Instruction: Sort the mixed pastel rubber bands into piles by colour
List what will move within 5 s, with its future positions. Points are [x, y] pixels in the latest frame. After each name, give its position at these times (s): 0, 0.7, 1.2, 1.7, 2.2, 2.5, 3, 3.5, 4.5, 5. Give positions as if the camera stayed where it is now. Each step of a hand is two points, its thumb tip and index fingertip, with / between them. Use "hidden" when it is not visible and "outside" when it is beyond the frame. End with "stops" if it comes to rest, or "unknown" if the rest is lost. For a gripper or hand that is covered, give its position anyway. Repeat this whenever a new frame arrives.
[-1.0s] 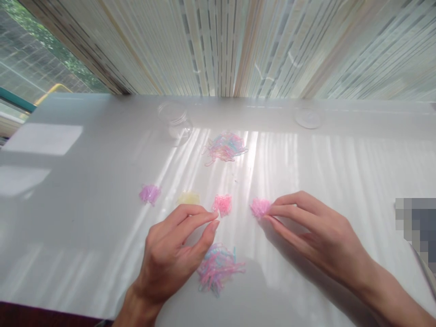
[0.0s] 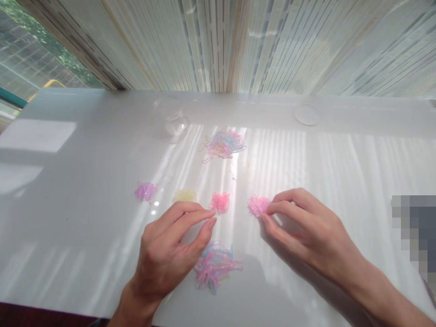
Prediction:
pink rubber band: hidden hidden [269, 210] [244, 231] [214, 205] [217, 203] hidden hidden hidden hidden
left hand: [206, 218]/[213, 219] [206, 217]/[212, 219] [209, 218]/[216, 220] [230, 233]/[235, 235] [204, 210]/[209, 210] [206, 211]/[208, 204] [209, 213]/[213, 200] [202, 212]/[207, 198] [215, 210]/[223, 201] [211, 225]/[219, 208]
right hand: [269, 213]/[269, 218] [271, 214]/[268, 215] [277, 212]/[273, 215] [267, 232]/[259, 232] [272, 220]/[263, 222] [274, 220]/[266, 222] [273, 220]/[264, 222] [296, 186]/[296, 192] [308, 166]/[297, 176] [305, 165]/[294, 177]

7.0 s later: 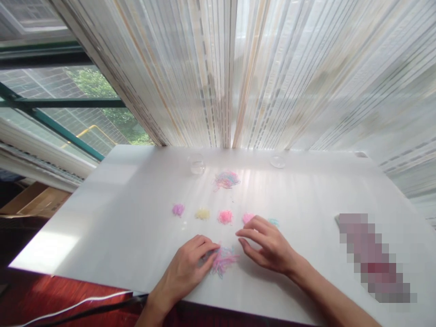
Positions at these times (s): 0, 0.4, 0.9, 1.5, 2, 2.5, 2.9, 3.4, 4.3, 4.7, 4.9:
left hand: [213, 252]/[221, 249] [213, 250]/[220, 249] [213, 255]/[219, 251] [221, 255]/[225, 255] [219, 255]/[223, 258] [219, 256]/[222, 254] [225, 252]/[229, 253] [225, 251]/[230, 253] [227, 253]/[230, 248] [231, 254]/[233, 252] [230, 252]/[231, 254]
right hand: [244, 237]/[238, 236] [229, 261]/[225, 258] [232, 253]/[228, 257] [230, 254]/[226, 253] [233, 254]/[230, 255] [236, 248]/[234, 251] [237, 251]/[234, 252] [238, 251]/[236, 252] [238, 250]/[237, 252] stops

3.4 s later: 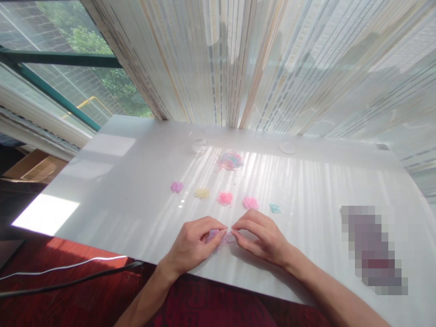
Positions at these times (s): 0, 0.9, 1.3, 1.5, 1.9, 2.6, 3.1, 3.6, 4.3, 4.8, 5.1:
yellow rubber band: hidden hidden hidden hidden hidden hidden [222, 236] [217, 235] [199, 192] stops
left hand: [222, 230]/[227, 232] [224, 232]/[228, 228] [228, 233]/[230, 232] [227, 231]/[228, 233] [229, 229]/[231, 233] [225, 233]/[226, 236] [218, 236]/[221, 238] [213, 234]/[215, 236] [194, 194]/[198, 195] stops
right hand: [235, 232]/[233, 232] [236, 230]/[235, 232] [237, 230]/[235, 232] [238, 231]/[237, 233] [241, 230]/[240, 233] [236, 229]/[235, 234] [225, 238]/[223, 239] [227, 237]/[225, 238] [243, 234]/[236, 233] stops

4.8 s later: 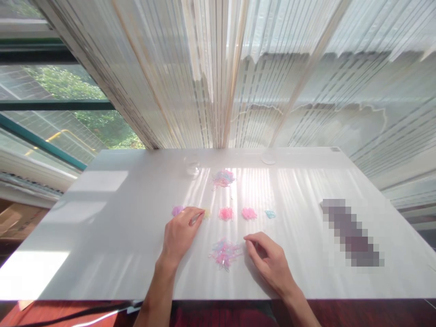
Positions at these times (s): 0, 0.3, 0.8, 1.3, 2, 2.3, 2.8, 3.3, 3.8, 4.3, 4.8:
left hand: [199, 215]/[204, 215] [198, 217]/[202, 215] [215, 264]/[218, 257] [216, 258]/[221, 260] [214, 255]/[218, 255] [212, 254]/[217, 254] [223, 254]/[226, 247] [212, 249]/[216, 249] [214, 250]/[216, 248] [214, 254]/[215, 250] [211, 267]/[210, 266]
right hand: [250, 243]/[245, 243] [248, 242]/[243, 242] [245, 250]/[241, 251] [232, 260]/[229, 263] [239, 255]/[235, 258] [238, 254]/[234, 256] [235, 254]/[232, 245] [239, 248]/[235, 248] [227, 266]/[225, 259] [236, 255]/[232, 254] [236, 255]/[232, 252]

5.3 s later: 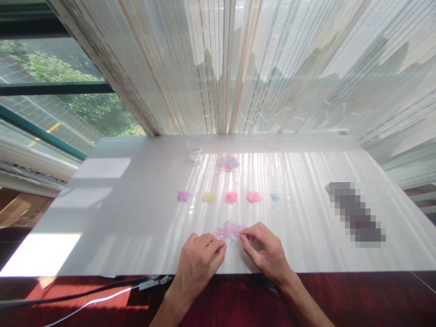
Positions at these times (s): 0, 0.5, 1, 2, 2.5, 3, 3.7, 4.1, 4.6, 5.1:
light blue rubber band: hidden [230, 245] [236, 240] [279, 199] [277, 199] [276, 199] hidden hidden hidden hidden
left hand: [221, 243]/[223, 249] [225, 245]/[227, 250] [228, 240]/[231, 240] [225, 235]/[227, 237] [224, 235]/[227, 238] [222, 241]/[227, 240] [224, 245]/[226, 251] [224, 246]/[227, 250] [225, 247]/[230, 246] [228, 247]/[231, 247]
right hand: [243, 236]/[240, 237] [239, 246]/[235, 240] [242, 241]/[239, 241] [283, 199]/[282, 202] [281, 201]/[279, 201] [279, 206]/[276, 206] [245, 243]/[241, 245] [236, 252]/[232, 242] [240, 248]/[234, 248] [239, 246]/[235, 246]

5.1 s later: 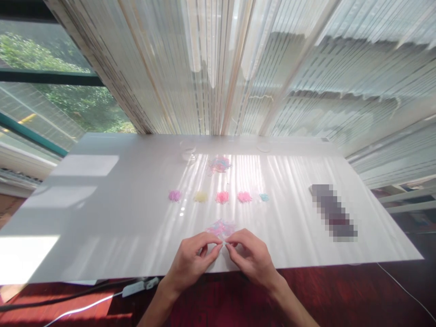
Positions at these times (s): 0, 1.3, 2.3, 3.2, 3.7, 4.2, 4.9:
light blue rubber band: [225, 242] [266, 196] [267, 195] hidden hidden hidden hidden
left hand: [219, 245]/[222, 246] [214, 241]/[216, 244] [213, 240]/[215, 243] [221, 240]/[221, 246] [219, 235]/[219, 241] [218, 239]/[219, 241] [217, 240]/[217, 241]
right hand: [229, 244]/[226, 244] [269, 198]/[268, 198] [271, 196]/[267, 195] [242, 239]/[237, 239] [235, 239]/[229, 235] [231, 239]/[221, 237] [229, 238]/[224, 232]

